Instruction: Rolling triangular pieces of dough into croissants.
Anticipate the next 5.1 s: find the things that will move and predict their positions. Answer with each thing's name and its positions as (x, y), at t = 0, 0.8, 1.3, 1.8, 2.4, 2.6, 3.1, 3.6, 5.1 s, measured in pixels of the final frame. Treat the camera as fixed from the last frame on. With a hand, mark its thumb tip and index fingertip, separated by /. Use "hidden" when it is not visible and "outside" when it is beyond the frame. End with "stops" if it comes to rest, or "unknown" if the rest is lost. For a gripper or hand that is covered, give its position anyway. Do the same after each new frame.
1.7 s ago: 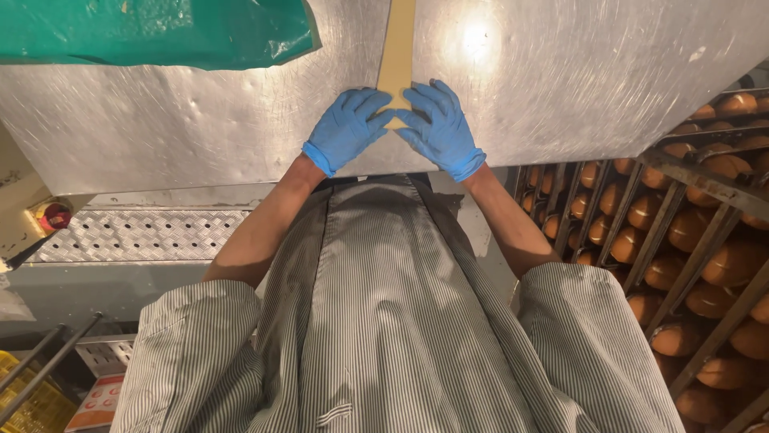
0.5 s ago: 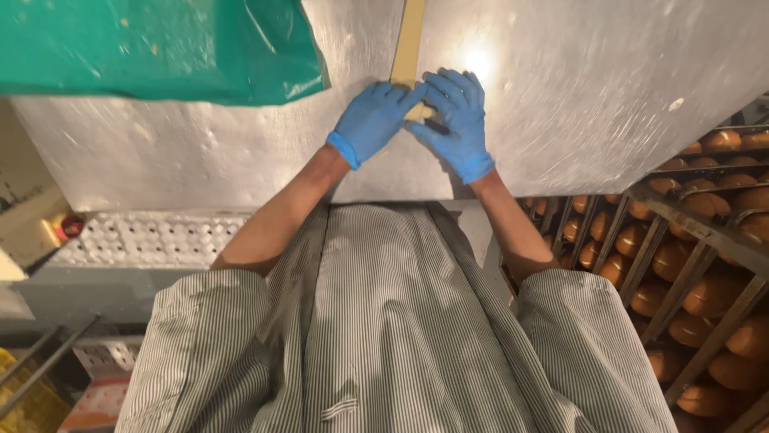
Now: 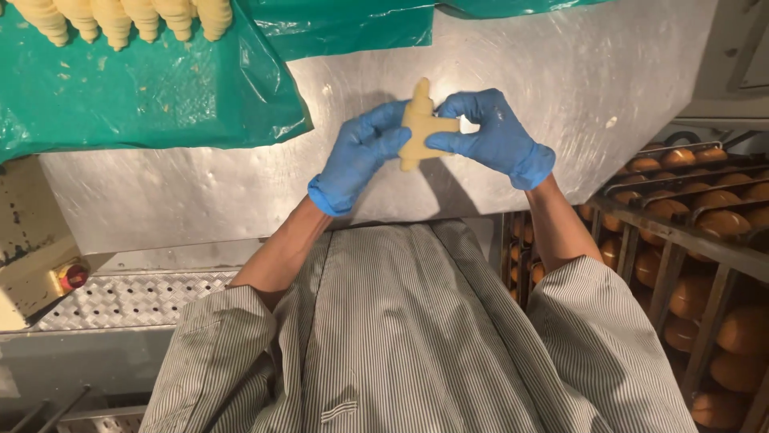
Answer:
dough triangle rolled into a croissant: (419, 126) (457, 172) (463, 170) (463, 173) (463, 172) (458, 175) (456, 173) (453, 165) (363, 182)
left hand: (407, 141)/(414, 107) (451, 190)/(466, 156) (445, 186)/(461, 155) (446, 186)/(462, 153) (449, 192)/(466, 152) (454, 196)/(471, 155) (451, 193)/(471, 153) (449, 181)/(464, 143) (354, 206)/(373, 161)
right hand: (431, 146)/(443, 135) (479, 188)/(484, 176) (484, 187)/(493, 176) (488, 185)/(498, 179) (485, 184)/(497, 174) (484, 186)/(498, 173) (483, 182)/(496, 167) (474, 180)/(486, 164) (387, 168)/(401, 160)

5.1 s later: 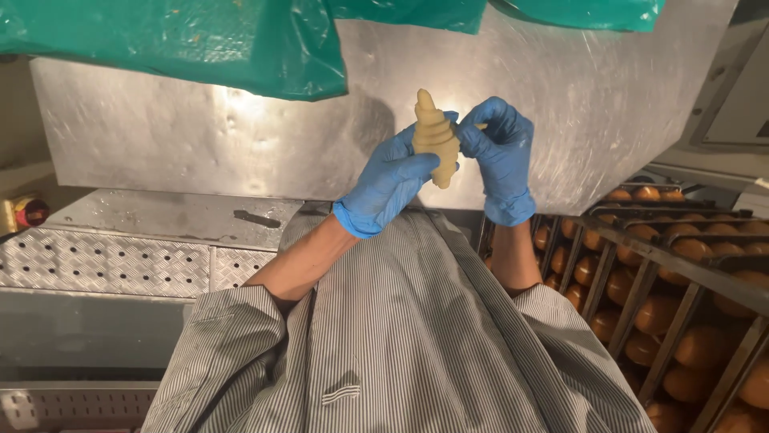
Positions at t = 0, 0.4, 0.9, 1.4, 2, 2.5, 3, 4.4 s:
dough triangle rolled into a croissant: (434, 138) (313, 102) (225, 42) outside outside stops
metal rack of baked buns: (661, 301) (661, 301) (661, 301) (661, 301) (661, 301) (661, 301) (661, 301) (558, 412)
left hand: (430, 157)/(447, 120) (306, 119)/(324, 79) (218, 59)/(239, 14) outside outside (431, 129)/(452, 97) (540, 307)/(595, 284) (625, 262)/(628, 227)
right hand: (459, 129)/(469, 125) (339, 85)/(357, 83) (254, 41)/(249, 40) (341, 35)/outside (472, 109)/(492, 94) (513, 420)/(513, 424) outside outside

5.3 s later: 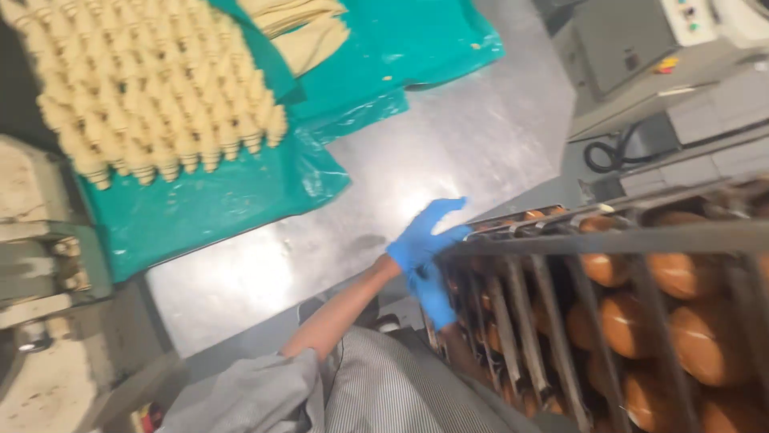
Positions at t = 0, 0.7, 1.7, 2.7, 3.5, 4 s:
dough triangle rolled into a croissant: hidden hidden hidden (309, 13) (285, 54) (270, 49)
metal rack of baked buns: (613, 313) (585, 177) hidden hidden hidden hidden
left hand: (456, 235)/(460, 201) (356, 225)/(362, 215) (360, 211)/(360, 193) (274, 73)/(255, 63) (290, 85)/(274, 76) (293, 70)/(281, 66)
right hand: (414, 268)/(413, 269) (293, 31)/(290, 12) outside (279, 71)/(260, 21) (285, 63)/(262, 48) (285, 52)/(268, 48)

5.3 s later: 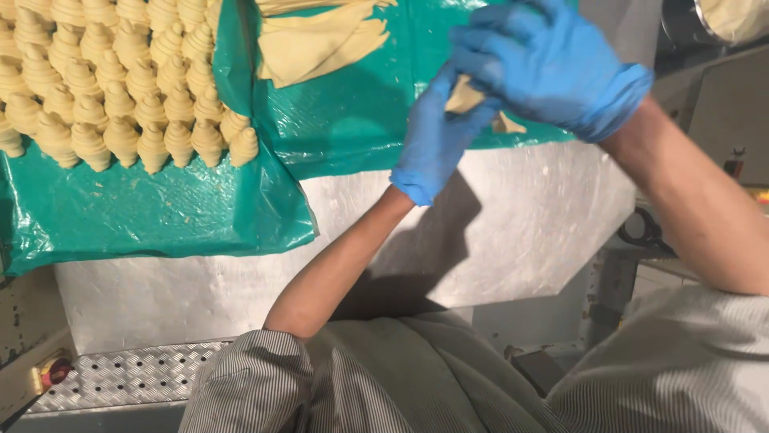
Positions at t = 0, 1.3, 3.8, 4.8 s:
dough triangle rolled into a croissant: (469, 96) (392, 283) (371, 244) (375, 256)
left hand: (498, 109)/(478, 59) (366, 306)/(371, 297) (372, 321)/(371, 295) (366, 330)/(369, 293)
right hand: (480, 84)/(454, 51) (399, 260)/(391, 243) (393, 195)/(403, 170) (366, 326)/(378, 293)

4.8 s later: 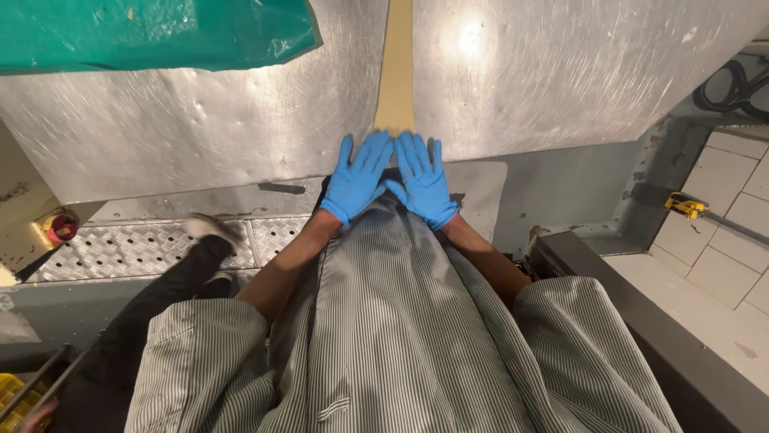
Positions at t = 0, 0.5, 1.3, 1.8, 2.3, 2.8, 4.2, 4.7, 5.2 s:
dough triangle rolled into a croissant: (395, 84) (394, 82) (395, 78) (397, 68) (401, 56) (417, 41) (555, 80) (568, 54) (569, 55)
left hand: (385, 187)/(388, 140) (392, 185)/(389, 137) (385, 134)/(391, 108) (391, 121)/(395, 94) (396, 104)/(401, 70) (414, 65)/(410, 20) (546, 100)/(551, 50) (552, 70)/(553, 26) (569, 69)/(575, 24)
right hand: (385, 180)/(399, 138) (391, 173)/(396, 134) (397, 135)/(398, 115) (398, 123)/(401, 95) (403, 105)/(407, 75) (406, 85)/(410, 0) (577, 101)/(609, 80) (601, 70)/(633, 52) (608, 61)/(639, 45)

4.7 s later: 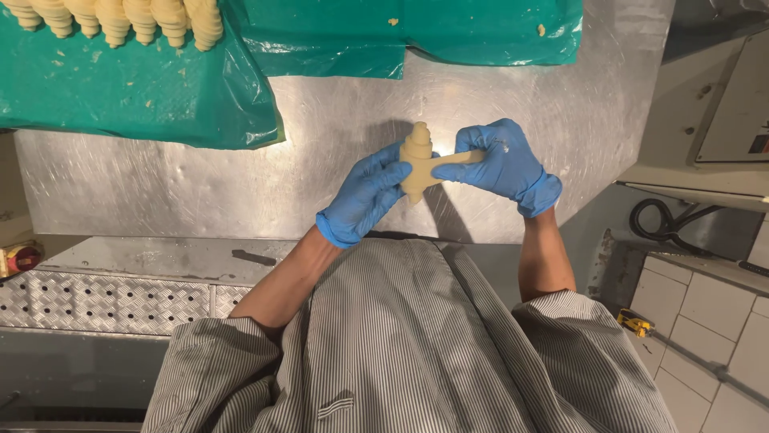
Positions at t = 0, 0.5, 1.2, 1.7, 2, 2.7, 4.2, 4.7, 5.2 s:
dough triangle rolled into a croissant: (418, 161) (418, 161) (425, 155) (427, 152) (427, 153) (418, 155) outside outside outside
left hand: (404, 169)/(415, 144) (412, 169)/(426, 145) (408, 161)/(424, 143) (410, 158)/(426, 139) (411, 161)/(426, 139) (410, 163)/(421, 136) outside (4, 10)/outside outside
right hand: (436, 173)/(459, 165) (440, 168)/(463, 161) (445, 168)/(466, 163) (447, 164)/(464, 159) (449, 163)/(463, 161) (446, 156)/(457, 154) (282, 77)/(331, 45) (280, 40)/(330, 8) outside

